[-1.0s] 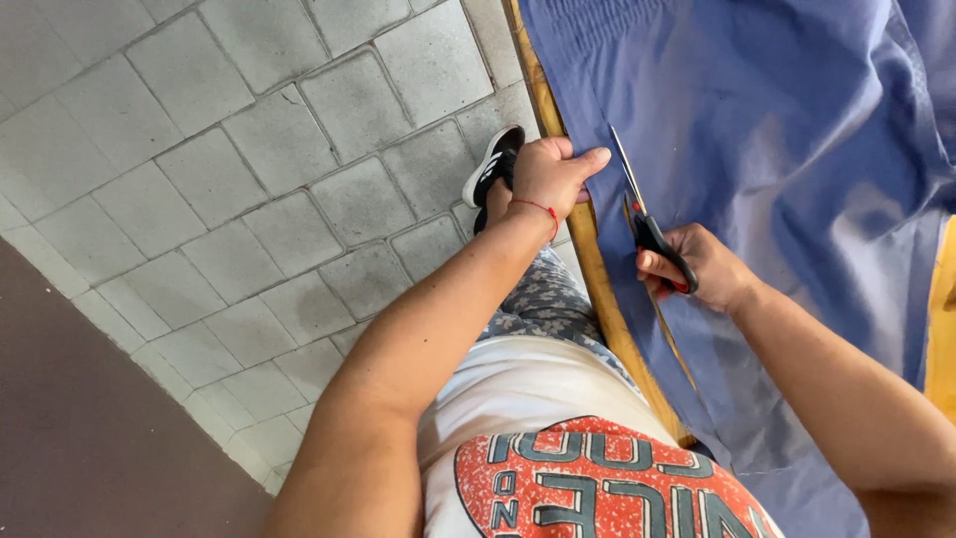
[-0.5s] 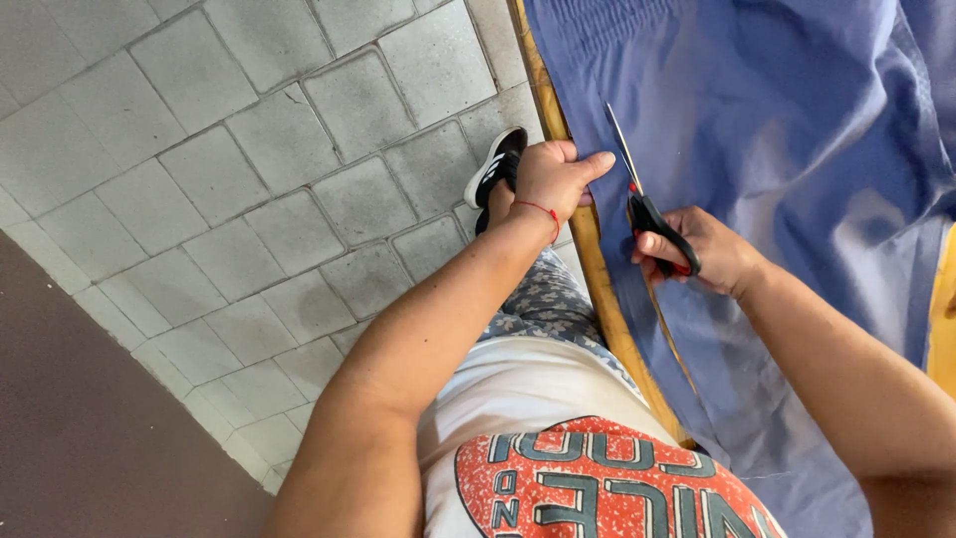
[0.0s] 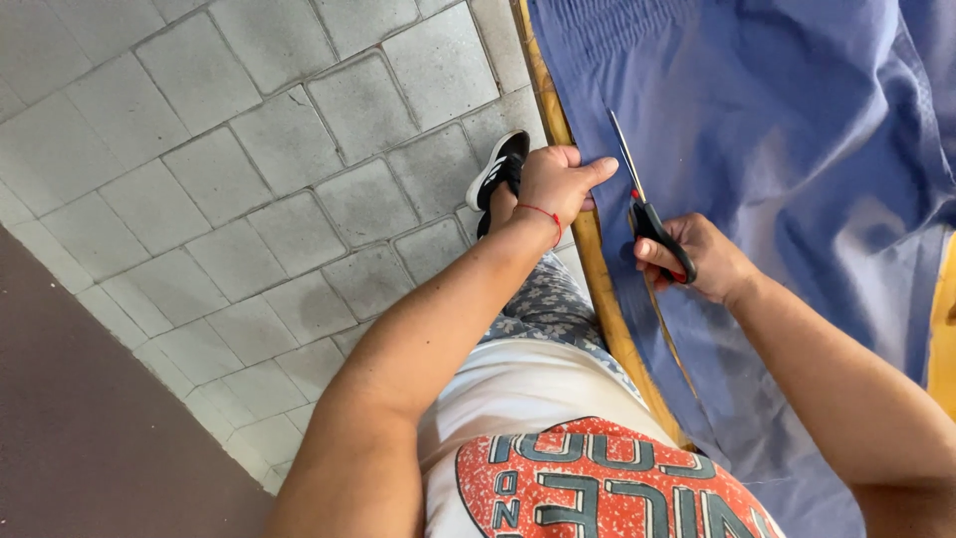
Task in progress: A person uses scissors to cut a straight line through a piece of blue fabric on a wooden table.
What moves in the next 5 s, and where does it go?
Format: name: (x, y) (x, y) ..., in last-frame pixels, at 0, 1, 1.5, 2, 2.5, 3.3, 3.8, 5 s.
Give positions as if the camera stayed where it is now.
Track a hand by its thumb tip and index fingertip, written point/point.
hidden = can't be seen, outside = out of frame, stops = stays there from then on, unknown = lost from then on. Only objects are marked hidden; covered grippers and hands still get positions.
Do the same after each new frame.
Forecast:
scissors with black and red handles: (641, 206) (637, 185) (640, 185) (638, 183) (638, 183) (634, 161) (629, 138) (624, 112)
blue fabric garment with elastic waistband: (780, 194) (776, 194) (778, 193) (776, 191) (775, 188) (771, 186) (770, 183) (769, 178)
left hand: (611, 163)/(598, 172) (604, 139)/(596, 151) (606, 136)/(596, 149) (606, 135)/(594, 153) (594, 99)/(582, 119) (593, 97)/(582, 116) (594, 97)/(580, 110) (584, 64)/(576, 78)
right hand: (630, 248)/(643, 266) (631, 229)/(638, 249) (633, 227)/(637, 248) (625, 226)/(638, 247) (621, 227)/(636, 248) (621, 207)/(635, 228) (621, 184)/(632, 208) (619, 159)/(627, 186)

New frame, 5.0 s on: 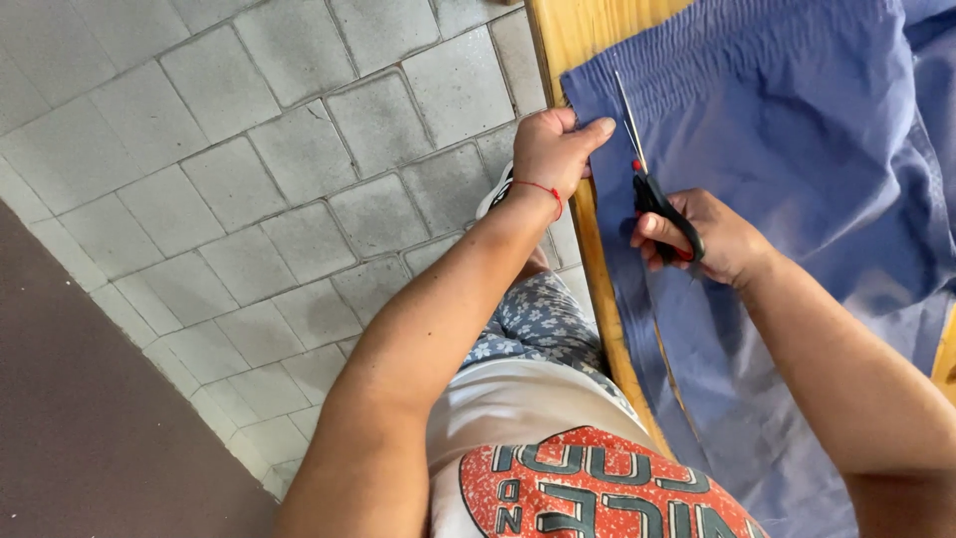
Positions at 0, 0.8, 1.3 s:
scissors with black and red handles: (642, 175) (640, 174) (636, 154)
left hand: (605, 123)/(596, 134) (607, 98)/(603, 106) (605, 107)/(598, 118)
right hand: (635, 220)/(642, 243) (629, 218)/(642, 243) (626, 201)/(633, 225)

